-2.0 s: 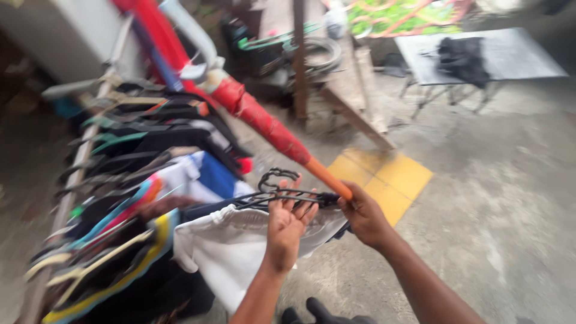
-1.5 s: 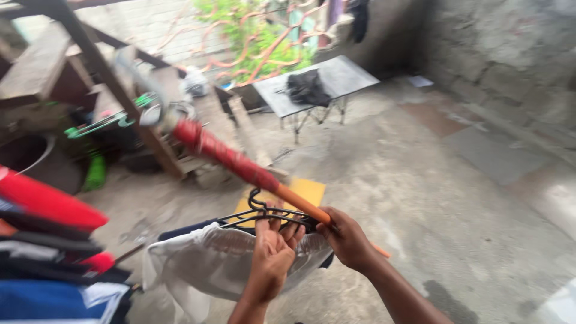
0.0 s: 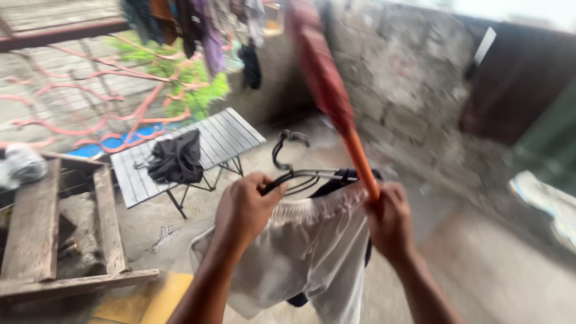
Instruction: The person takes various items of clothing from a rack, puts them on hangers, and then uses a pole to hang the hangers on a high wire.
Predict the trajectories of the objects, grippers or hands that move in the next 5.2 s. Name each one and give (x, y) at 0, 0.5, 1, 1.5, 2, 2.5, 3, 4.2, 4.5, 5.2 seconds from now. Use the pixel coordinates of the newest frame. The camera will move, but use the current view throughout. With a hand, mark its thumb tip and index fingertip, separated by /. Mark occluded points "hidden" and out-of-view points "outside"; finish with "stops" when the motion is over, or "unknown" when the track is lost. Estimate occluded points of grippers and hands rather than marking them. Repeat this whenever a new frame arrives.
orange hook pole with red tape: (349, 135) (353, 169) (332, 177) (321, 175) (318, 92) (338, 2) outside (349, 8) outside outside
white shorts on a hanger: (301, 257) (315, 193) (322, 181) (290, 207) (289, 125) (278, 40) outside outside outside outside
navy T-shirt on a hanger: (337, 186) (336, 110) (348, 76) (301, 99) (297, 245) (334, 193) (364, 151) (348, 108) (321, 67) outside
left hand: (286, 187)/(274, 193) (298, 126)/(296, 136) (310, 98)/(304, 106) (256, 85)/(248, 94) (251, 127)/(251, 135) (316, 131)/(315, 134) (317, 128)/(314, 127) outside outside unknown
right hand: (370, 203)/(372, 196) (353, 210)/(349, 203) (347, 209)/(345, 210) (335, 200)/(336, 201) (333, 140)/(329, 144) (340, 89)/(333, 94) outside (355, 144)/(337, 157) (361, 133)/(343, 141) (358, 92)/(343, 91)

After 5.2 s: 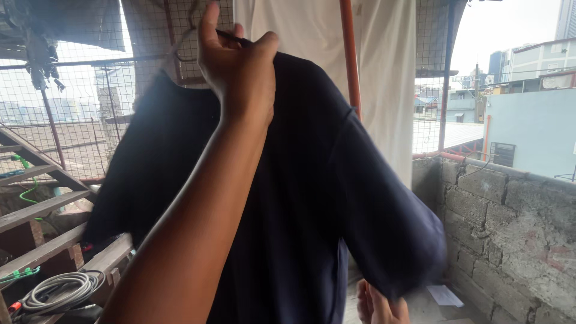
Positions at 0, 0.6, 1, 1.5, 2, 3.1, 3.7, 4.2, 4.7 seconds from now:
orange hook pole with red tape: (351, 59) (346, 105) (336, 20) outside outside (301, 24) (250, 139) (280, 173) (299, 229)
white shorts on a hanger: (373, 63) (355, 59) (362, 17) (376, 89) (392, 39) (247, 67) stops
navy T-shirt on a hanger: (279, 207) (259, 171) (247, 149) (234, 126) (233, 115) (260, 172) (208, 225) (232, 257) (257, 290)
right hand: (378, 282)/(368, 275) (347, 191)/(349, 170) (338, 88)/(349, 68) outside outside (321, 146)/(317, 132) (272, 237)/(271, 229) (292, 236)/(287, 236) (301, 286)/(301, 285)

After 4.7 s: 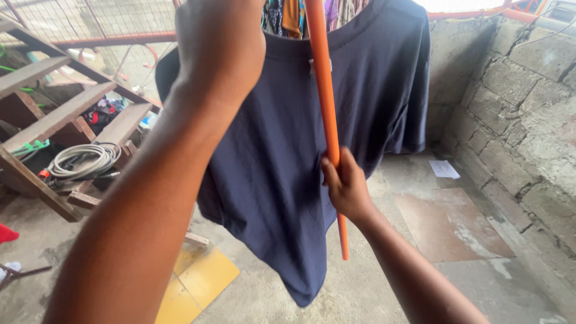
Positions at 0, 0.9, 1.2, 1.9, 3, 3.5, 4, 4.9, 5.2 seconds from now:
orange hook pole with red tape: (326, 99) (322, 197) (321, 180) (321, 175) (323, 128) (327, 45) outside outside outside
navy T-shirt on a hanger: (284, 162) (283, 186) (285, 190) (288, 186) (289, 112) (286, 39) outside outside outside
left hand: (243, 3)/outside (241, 97)/(260, 68) (251, 105)/(269, 81) (255, 98)/(272, 67) (296, 149)/(298, 122) (341, 83)/(320, 67) outside unknown
right hand: (324, 158)/(324, 157) (320, 232)/(319, 231) (316, 216)/(315, 217) (316, 214)/(315, 212) (318, 185)/(313, 170) (311, 152)/(308, 136) (344, 34)/(334, 1) outside outside

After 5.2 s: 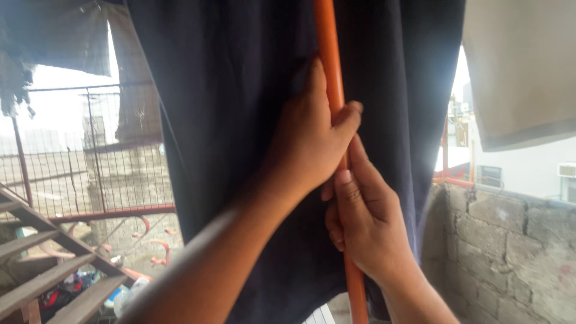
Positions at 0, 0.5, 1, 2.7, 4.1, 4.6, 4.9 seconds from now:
orange hook pole with red tape: (333, 86) (349, 82) (362, 44) outside (273, 194) outside outside
navy T-shirt on a hanger: (288, 117) (309, 135) (316, 44) outside hidden hidden hidden
left hand: (368, 95)/(321, 39) (359, 22)/outside (249, 53)/outside outside (165, 304)/(129, 254) unknown
right hand: (344, 176)/(348, 134) (354, 168)/(365, 117) (351, 99)/(371, 37) outside (258, 300)/(271, 251) outside outside

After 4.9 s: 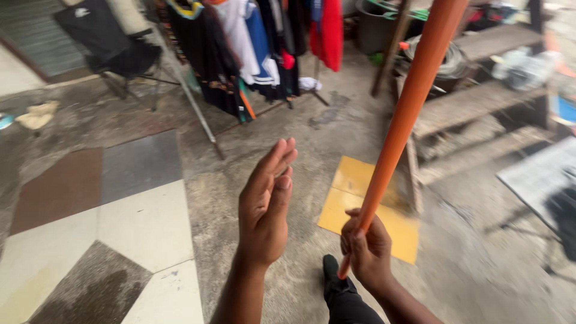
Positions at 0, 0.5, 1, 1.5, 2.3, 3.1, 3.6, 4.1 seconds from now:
orange hook pole with red tape: (409, 103) (318, 48) (296, 28) (267, 40) (236, 34) (234, 42) (240, 51) (255, 54)
black shorts with yellow waistband on a hanger: (200, 47) (200, 47) (200, 47) (200, 47) (200, 47) (185, 71) (192, 81) (187, 68)
black T-shirt on a hanger: hidden hidden hidden hidden hidden hidden (173, 82) (212, 79)
left hand: (285, 178)/(282, 142) (249, 117)/(242, 99) (194, 86)/(190, 73) (177, 57)/(171, 47) (176, 36)/(169, 37) (173, 42)/(175, 47) (184, 58)/(184, 57) (204, 63)/(216, 55)
right hand: (357, 230)/(347, 214) (305, 151)/(303, 157) (256, 102)/(255, 104) (219, 85)/(218, 83) (206, 72)/(206, 71) (200, 70)/(200, 72) (206, 75)/(208, 75) (228, 73)/(234, 71)

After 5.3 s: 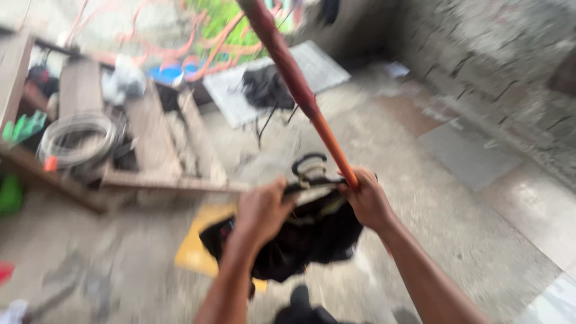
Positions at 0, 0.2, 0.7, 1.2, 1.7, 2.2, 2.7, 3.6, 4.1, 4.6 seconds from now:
orange hook pole with red tape: (312, 112) (394, 99) (506, 119) (526, 94) (524, 86) (504, 87) (481, 82) outside outside outside
black shorts with yellow waistband on a hanger: (301, 238) (330, 209) (410, 164) (496, 121) (543, 71) outside outside (526, 12) outside outside
black T-shirt on a hanger: (220, 238) (252, 204) (346, 158) (574, 84) outside outside outside (555, 39) outside outside
left hand: (297, 198)/(284, 192) (332, 166)/(321, 161) (438, 118)/(418, 127) (507, 71)/(482, 92) (554, 35)/(540, 34) outside outside outside outside outside
right hand: (343, 190)/(344, 180) (384, 176)/(387, 165) (463, 149)/(466, 144) (504, 121)/(501, 126) (516, 105)/(509, 107) (513, 108)/(504, 114) (490, 106)/(478, 100) (560, 30)/(542, 40) outside outside

